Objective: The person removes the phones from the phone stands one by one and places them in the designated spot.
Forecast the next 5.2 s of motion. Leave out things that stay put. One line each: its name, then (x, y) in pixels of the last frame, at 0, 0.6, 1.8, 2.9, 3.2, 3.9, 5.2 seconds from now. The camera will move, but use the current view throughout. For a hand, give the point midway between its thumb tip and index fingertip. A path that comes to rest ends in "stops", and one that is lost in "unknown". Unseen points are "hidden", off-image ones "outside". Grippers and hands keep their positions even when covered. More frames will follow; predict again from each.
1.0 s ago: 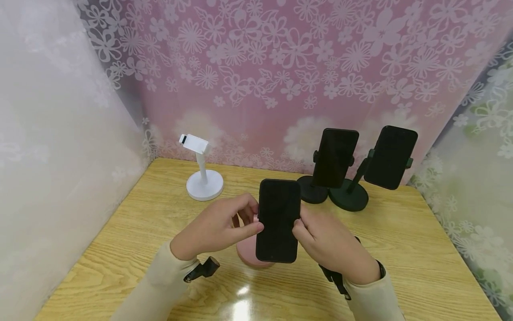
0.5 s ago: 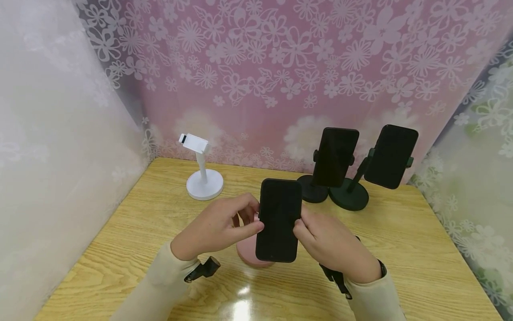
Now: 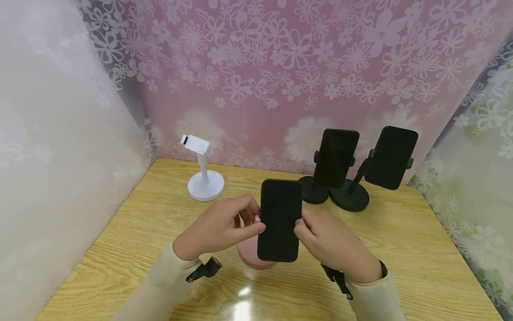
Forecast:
right hand: (295, 215) (308, 211) (268, 200) (264, 193) (266, 193) (267, 188) (269, 192)

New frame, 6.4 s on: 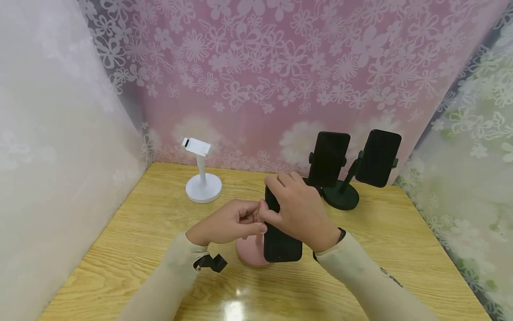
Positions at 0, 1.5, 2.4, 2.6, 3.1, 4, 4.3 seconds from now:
black smartphone: (283, 222) (283, 223) (284, 225) (283, 227) (283, 228) (285, 235) (294, 243)
right hand: (273, 196) (277, 197) (277, 196) (277, 198) (278, 199) (277, 210) (291, 219)

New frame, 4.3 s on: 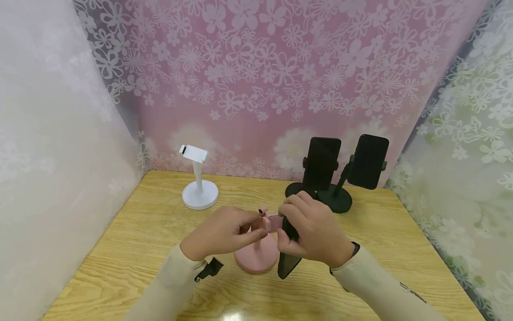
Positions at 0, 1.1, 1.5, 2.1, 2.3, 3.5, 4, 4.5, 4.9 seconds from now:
black smartphone: (290, 243) (323, 255) (323, 261) (320, 265) stops
right hand: (286, 219) (316, 232) (314, 238) (305, 237) (304, 240) (305, 239) (310, 240) (308, 228) (308, 198)

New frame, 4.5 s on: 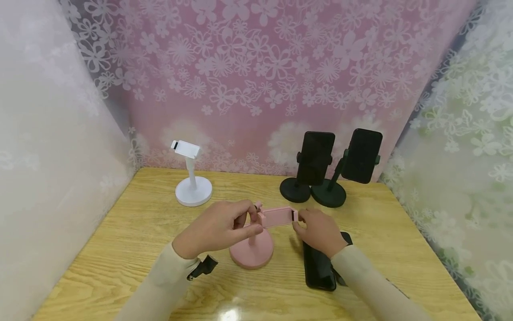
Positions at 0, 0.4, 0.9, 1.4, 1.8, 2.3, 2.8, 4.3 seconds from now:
pink phone stand: (256, 236) (253, 235) (253, 232) (253, 232) (254, 232) (256, 234) (262, 244) (261, 222)
left hand: (264, 227) (264, 224) (262, 223) (267, 221) (265, 225) (271, 223) (276, 232) (268, 212)
right hand: (302, 223) (301, 193) (308, 202) (305, 217) (313, 220) (313, 223) (319, 223) (325, 223)

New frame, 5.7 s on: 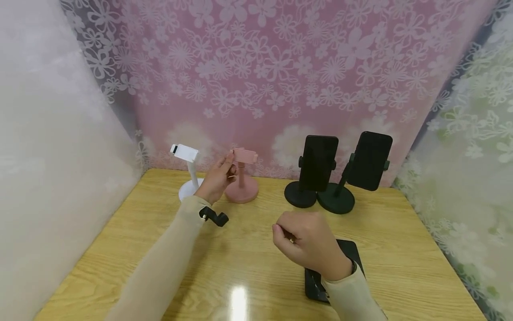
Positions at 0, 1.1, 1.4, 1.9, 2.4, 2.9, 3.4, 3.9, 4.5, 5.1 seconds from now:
black smartphone: (318, 163) (318, 163) (318, 163) (318, 163) (314, 175) (300, 175) (312, 172) (303, 177) (281, 203) (257, 207)
black phone stand: (301, 192) (301, 192) (301, 192) (298, 191) (297, 193) (300, 205) (302, 216) (295, 221) (273, 251) (257, 256)
left hand: (239, 158) (252, 218) (248, 222) (253, 230) (252, 230) (251, 231) (250, 223) (249, 220) (246, 218) (240, 218)
right hand: (287, 232) (298, 189) (323, 177) (329, 177) (318, 182) (305, 184) (321, 187) (309, 194) (296, 218) (274, 219)

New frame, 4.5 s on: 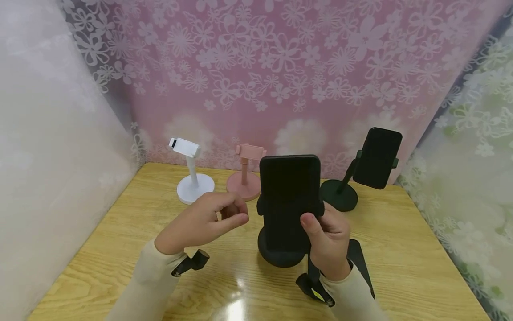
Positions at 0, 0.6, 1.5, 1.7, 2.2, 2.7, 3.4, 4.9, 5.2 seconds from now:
black smartphone: (290, 203) (264, 207) (265, 216) (265, 216) (265, 216) (265, 217) (262, 217) (263, 226) (264, 226)
black phone stand: (281, 253) (262, 258) (249, 245) (250, 246) (249, 246) (249, 246) (249, 246) (246, 253) (246, 254)
left hand: (251, 219) (245, 219) (258, 218) (256, 222) (254, 222) (256, 220) (249, 220) (250, 230) (246, 231)
right hand: (306, 220) (282, 220) (278, 214) (281, 215) (277, 215) (277, 216) (278, 220) (279, 220) (280, 213)

